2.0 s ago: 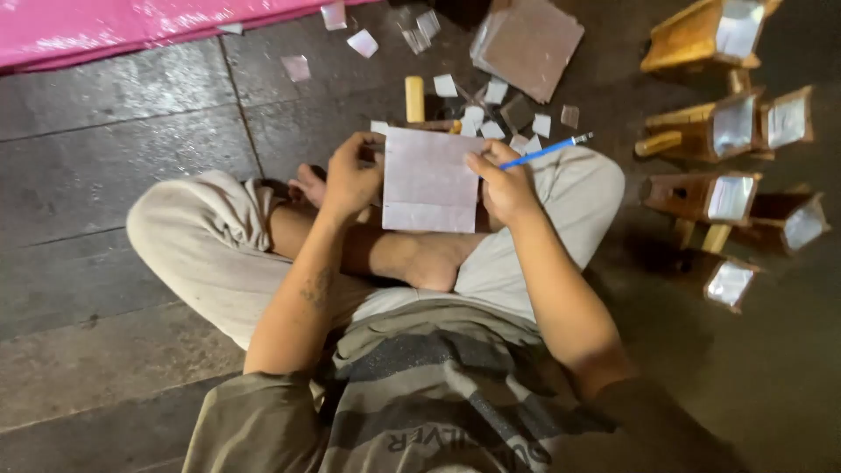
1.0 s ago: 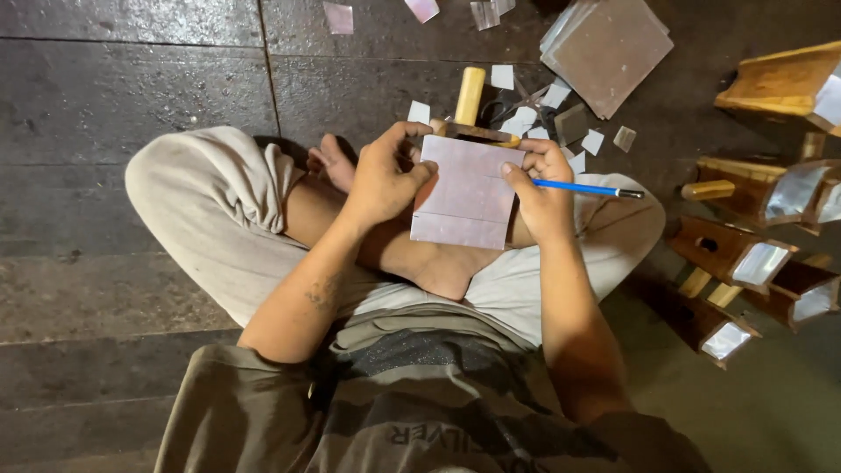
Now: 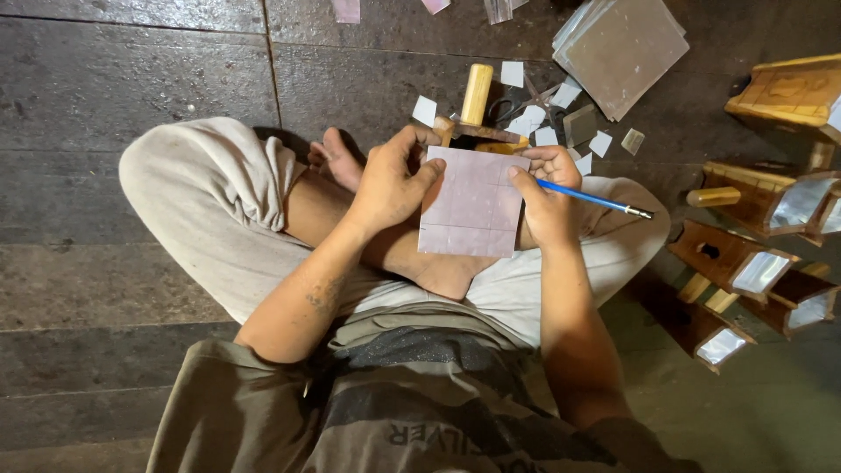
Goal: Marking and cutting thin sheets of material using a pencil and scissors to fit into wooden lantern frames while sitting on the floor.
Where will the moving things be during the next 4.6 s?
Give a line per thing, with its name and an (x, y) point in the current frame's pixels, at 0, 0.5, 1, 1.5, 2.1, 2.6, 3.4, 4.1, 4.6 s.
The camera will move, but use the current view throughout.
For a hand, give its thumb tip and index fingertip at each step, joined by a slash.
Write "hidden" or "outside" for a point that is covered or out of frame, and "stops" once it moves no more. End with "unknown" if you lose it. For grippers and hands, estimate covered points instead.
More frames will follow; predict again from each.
blue pencil: (593, 198) (596, 197) (598, 197) (596, 197) (598, 197) (599, 194) (598, 192) (518, 188) (518, 186)
right hand: (516, 171)/(528, 156) (516, 170)/(525, 158) (515, 168)/(525, 157) (513, 169)/(525, 157) (514, 168)/(525, 157) (515, 165)/(524, 157) (513, 163)/(523, 157) (459, 156)/(474, 168) (452, 153)/(467, 163)

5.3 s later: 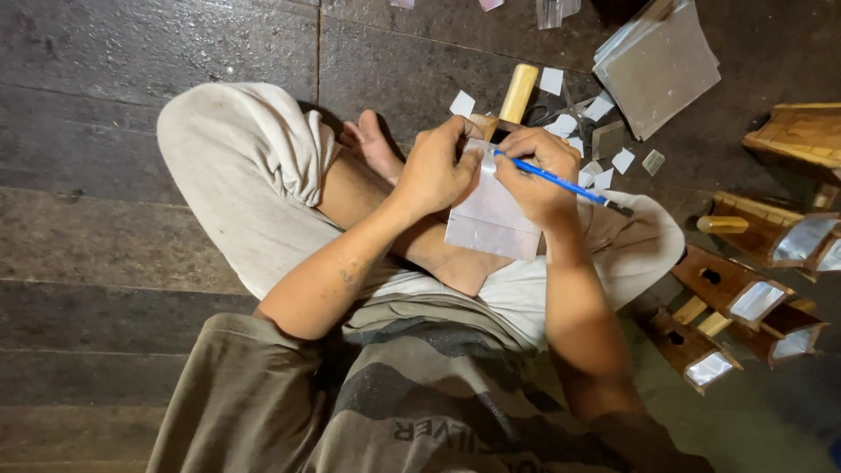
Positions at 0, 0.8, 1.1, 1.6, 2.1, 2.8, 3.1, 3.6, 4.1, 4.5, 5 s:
square metal sheet with pencil lines: (494, 204) (501, 202) (502, 202) (504, 202) (504, 203) (568, 191) (600, 203) (556, 210) (505, 196) (504, 189) (505, 196)
blue pencil: (561, 181) (613, 208) (614, 209) (619, 205) (623, 202) (628, 296) (687, 320) (674, 291) (624, 232) (610, 221) (613, 213)
open wooden lantern frame with handle: (505, 129) (505, 129) (505, 129) (505, 129) (505, 129) (505, 129) (517, 175) (512, 134) (527, 132) stops
left hand: (475, 150)/(478, 137) (477, 155)/(476, 141) (476, 154)/(476, 141) (479, 154)/(479, 141) (482, 156)/(481, 142) (501, 165)/(496, 145) (545, 138)/(554, 123) (500, 156)/(494, 140) (494, 165)/(499, 125) (487, 151)/(491, 120) (484, 154)/(487, 135)
right hand: (498, 151)/(509, 160) (559, 171)/(570, 176) (560, 170)/(570, 176) (558, 171)/(569, 176) (558, 171)/(568, 175) (583, 236)/(597, 228) (622, 243)/(642, 247) (602, 230)/(617, 219) (547, 201)/(568, 168) (546, 184)/(567, 151) (548, 178)/(559, 156)

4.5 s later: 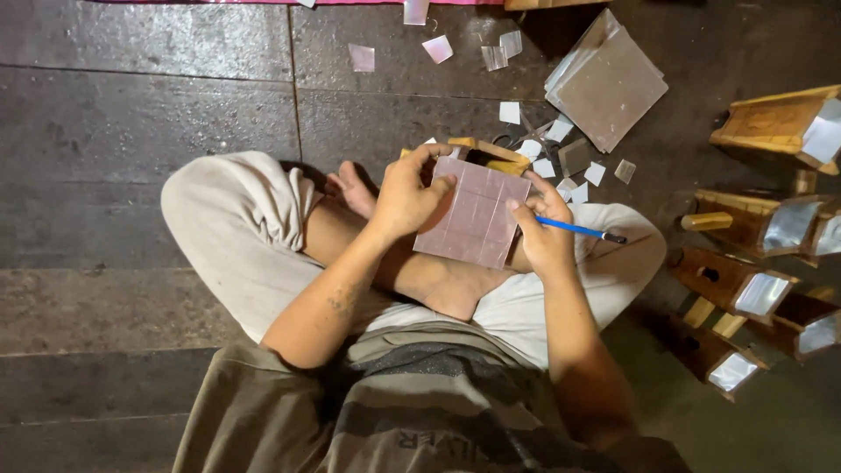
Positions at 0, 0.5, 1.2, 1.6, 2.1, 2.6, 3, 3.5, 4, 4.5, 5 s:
blue pencil: (580, 230) (580, 223) (581, 223) (582, 223) (583, 223) (584, 222) (584, 222) (584, 222) (586, 222) (585, 220) (629, 214)
right hand: (514, 203)/(528, 171) (514, 198)/(521, 176) (517, 196)/(521, 180) (517, 195)/(521, 180) (518, 197)/(522, 179) (518, 196)/(521, 177) (518, 196)/(521, 178) (517, 196)/(521, 177) (518, 195)/(521, 177) (518, 195)/(522, 178) (603, 176)/(599, 169)

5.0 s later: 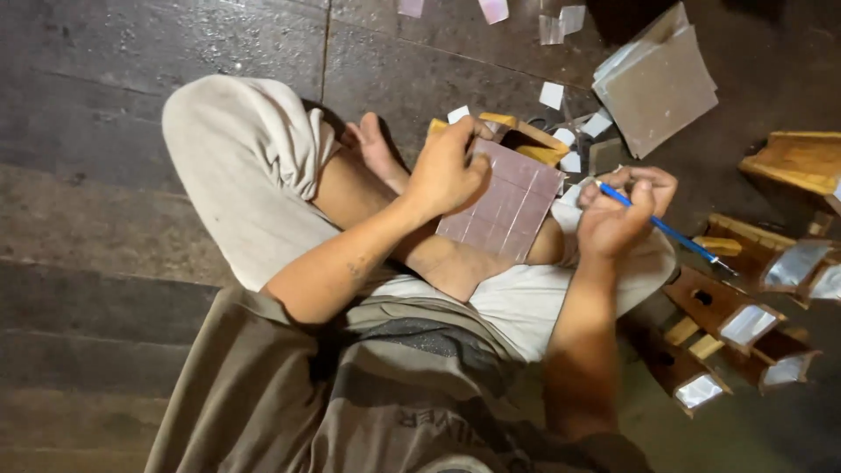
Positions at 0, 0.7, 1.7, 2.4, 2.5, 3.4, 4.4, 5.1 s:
blue pencil: (662, 226) (624, 201) (564, 191) (566, 187) (566, 189) (605, 223) (608, 220) (598, 234)
right hand: (645, 181)/(641, 173) (591, 169)/(590, 169) (507, 153)/(521, 164) (509, 153)/(523, 162) (514, 150)/(527, 162) (561, 176)/(573, 186) (566, 172)/(576, 183) (588, 198)/(583, 203)

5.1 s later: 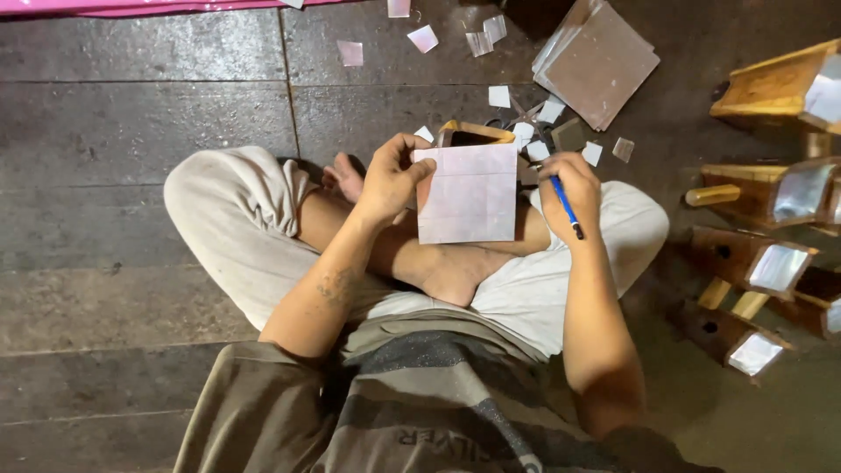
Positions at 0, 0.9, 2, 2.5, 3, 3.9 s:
square metal sheet with pencil lines: (467, 193) (418, 109) (401, 132) (422, 114) (541, 24) (435, 8)
black-handled scissors: (523, 118) hidden (522, 120) (597, 251) (392, 445) (424, 366)
left hand: (429, 164)/(428, 149) (389, 166)/(368, 151) (399, 212)/(346, 178) (416, 184)/(399, 167) (482, 126)/(460, 111) (417, 113)/(398, 94)
right hand: (547, 175)/(543, 180) (528, 162)/(530, 139) (537, 154)/(537, 136) (603, 271)/(605, 263) (404, 457)/(375, 448) (428, 382)/(417, 366)

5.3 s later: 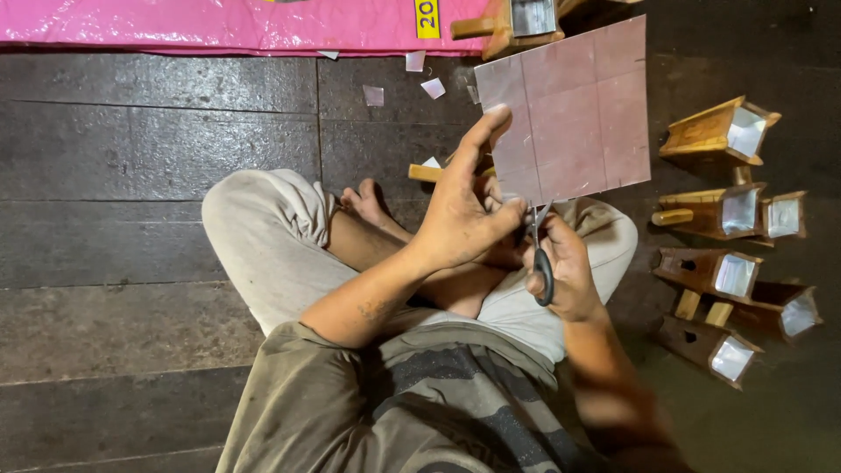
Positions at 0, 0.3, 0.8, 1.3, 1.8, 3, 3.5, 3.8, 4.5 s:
square metal sheet with pencil lines: (568, 112) (571, 112) (574, 117) (577, 116) (581, 119) (575, 131) (543, 110) (539, 110) (533, 111)
left hand: (516, 203)/(498, 110) (520, 207)/(502, 113) (521, 207)/(507, 116) (523, 211)/(512, 120) (521, 213)/(510, 117) (521, 196)/(527, 167) (529, 181)/(536, 149) (528, 186)/(528, 145) (526, 184)/(525, 146)
right hand: (524, 287)/(518, 225) (519, 277)/(518, 228) (520, 270)/(525, 244) (509, 270)/(512, 224) (500, 269)/(510, 226) (499, 292)/(509, 248) (499, 269)/(508, 232) (500, 265)/(513, 243) (501, 264)/(517, 244)

